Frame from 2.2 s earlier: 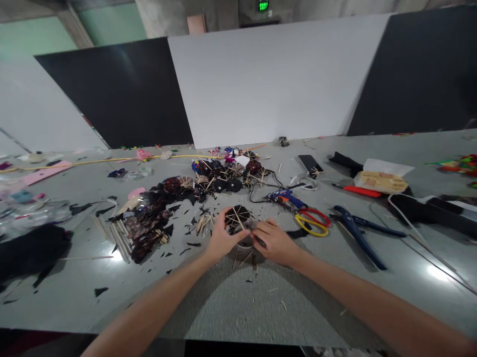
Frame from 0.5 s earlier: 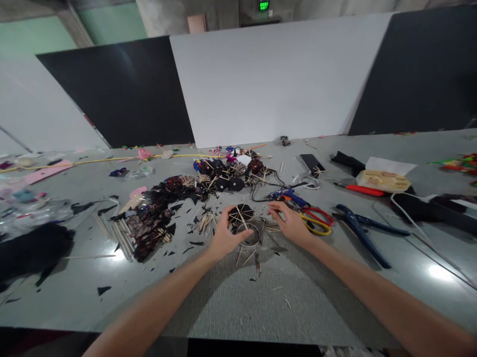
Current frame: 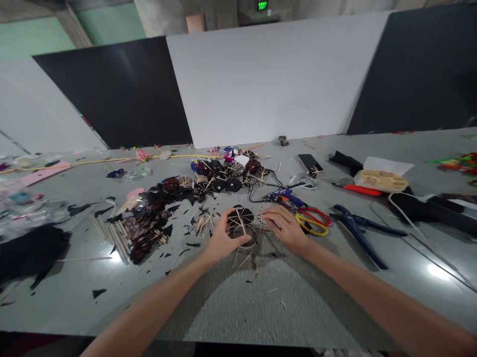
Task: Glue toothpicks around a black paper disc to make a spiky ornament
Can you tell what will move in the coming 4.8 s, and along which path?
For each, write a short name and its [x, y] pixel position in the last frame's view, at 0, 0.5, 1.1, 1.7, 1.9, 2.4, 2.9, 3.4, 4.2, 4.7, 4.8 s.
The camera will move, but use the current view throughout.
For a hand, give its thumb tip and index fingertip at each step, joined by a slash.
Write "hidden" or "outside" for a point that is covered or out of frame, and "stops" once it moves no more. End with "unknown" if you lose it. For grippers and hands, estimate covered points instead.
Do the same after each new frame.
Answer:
black paper disc with toothpick spikes: [239, 221] [247, 234] [249, 236] [248, 236] [248, 236] [243, 224] [239, 222] [236, 219] stops
blue hot glue gun: [288, 199] [288, 199] [288, 199] [288, 199] [288, 199] [288, 199] [284, 196] [292, 185] [265, 206] stops
wooden toothpick: [262, 219] [256, 232] [254, 234] [254, 233] [254, 233] [265, 225] hidden hidden hidden hidden hidden
left hand: [250, 235]/[238, 210] [259, 257]/[252, 223] [259, 261]/[254, 226] [260, 262]/[254, 226] [259, 262]/[255, 226] [252, 241]/[242, 214] [250, 240]/[239, 211] [247, 233]/[235, 209] stops
right hand: [268, 221]/[260, 219] [269, 231]/[256, 232] [268, 235]/[254, 238] [269, 232]/[257, 234] [267, 234]/[257, 236] [270, 228]/[266, 227] [280, 199]/[292, 195] [292, 191]/[296, 187] [268, 217]/[270, 206] stops

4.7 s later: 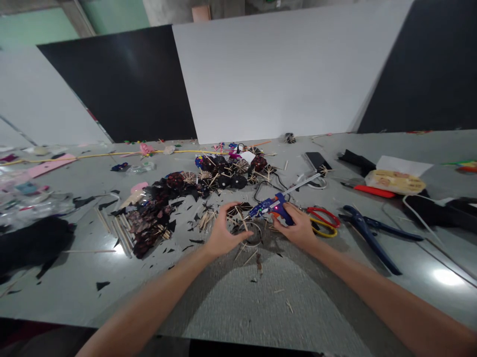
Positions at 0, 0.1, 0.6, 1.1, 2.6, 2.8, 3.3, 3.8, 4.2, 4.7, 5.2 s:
black paper disc with toothpick spikes: [238, 216] [238, 216] [238, 217] [238, 217] [238, 216] [239, 216] [240, 215] [240, 217] [245, 222] [249, 228] [250, 230]
blue hot glue gun: [271, 205] [271, 205] [271, 206] [271, 206] [296, 195] [292, 195] [298, 197] stops
wooden toothpick: hidden hidden hidden hidden hidden hidden [272, 223] [280, 206] [267, 222] [258, 228] [258, 228]
left hand: [251, 231]/[238, 204] [251, 232]/[239, 205] [251, 232]/[238, 204] [251, 232]/[238, 204] [250, 230]/[236, 203] [250, 230]/[237, 204] [250, 230]/[237, 204] [251, 231]/[239, 205] [256, 238]/[245, 209] [258, 242]/[251, 214] [260, 246]/[253, 216]
right hand: [274, 217]/[275, 206] [274, 216]/[275, 207] [275, 216]/[275, 206] [274, 216]/[275, 207] [297, 198]/[306, 194] [289, 200]/[293, 196] [275, 223]/[276, 225] [281, 210]/[274, 207] [270, 222]/[264, 219] [261, 226]/[259, 231] [261, 225]/[259, 234]

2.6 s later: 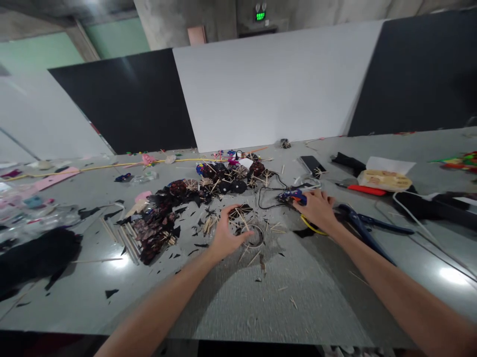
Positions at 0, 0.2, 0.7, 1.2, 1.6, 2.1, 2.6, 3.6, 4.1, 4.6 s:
black paper disc with toothpick spikes: [240, 218] [241, 219] [242, 217] [242, 219] [247, 224] [251, 229] stops
wooden toothpick: hidden hidden [272, 225] [279, 207] [268, 222] [259, 229] stops
left hand: [252, 231]/[238, 206] [252, 232]/[239, 207] [252, 231]/[239, 207] [253, 232]/[241, 208] [258, 239]/[246, 212] [261, 243]/[252, 216] [262, 247]/[254, 218] stops
right hand: [295, 199]/[303, 195] [287, 201]/[291, 198] [276, 224]/[276, 226] [280, 211]/[273, 209] [271, 222]/[264, 220] [262, 226]/[261, 232] stops

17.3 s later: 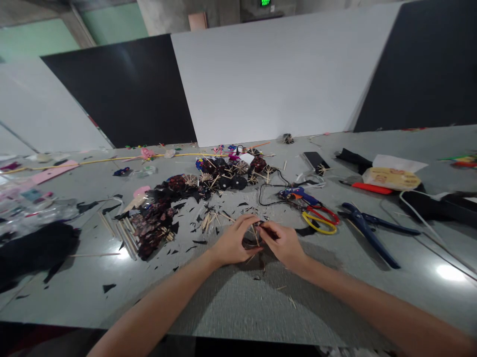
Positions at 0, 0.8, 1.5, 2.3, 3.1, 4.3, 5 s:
black paper disc with toothpick spikes: [253, 232] [253, 233] [252, 233] [253, 233] [253, 232] [246, 220] [246, 220]
blue hot glue gun: [297, 195] [297, 195] [297, 195] [297, 195] [297, 195] [301, 182] [288, 194]
left hand: [261, 250]/[260, 220] [261, 250]/[261, 221] [261, 250]/[261, 220] [262, 250]/[260, 220] [262, 249]/[259, 219] [256, 235]/[247, 210] [255, 232]/[244, 208]
right hand: [259, 229]/[258, 232] [259, 229]/[258, 232] [259, 229]/[258, 233] [259, 230]/[258, 233] [271, 216]/[270, 220] [296, 190]/[305, 186] [282, 204]/[293, 200]

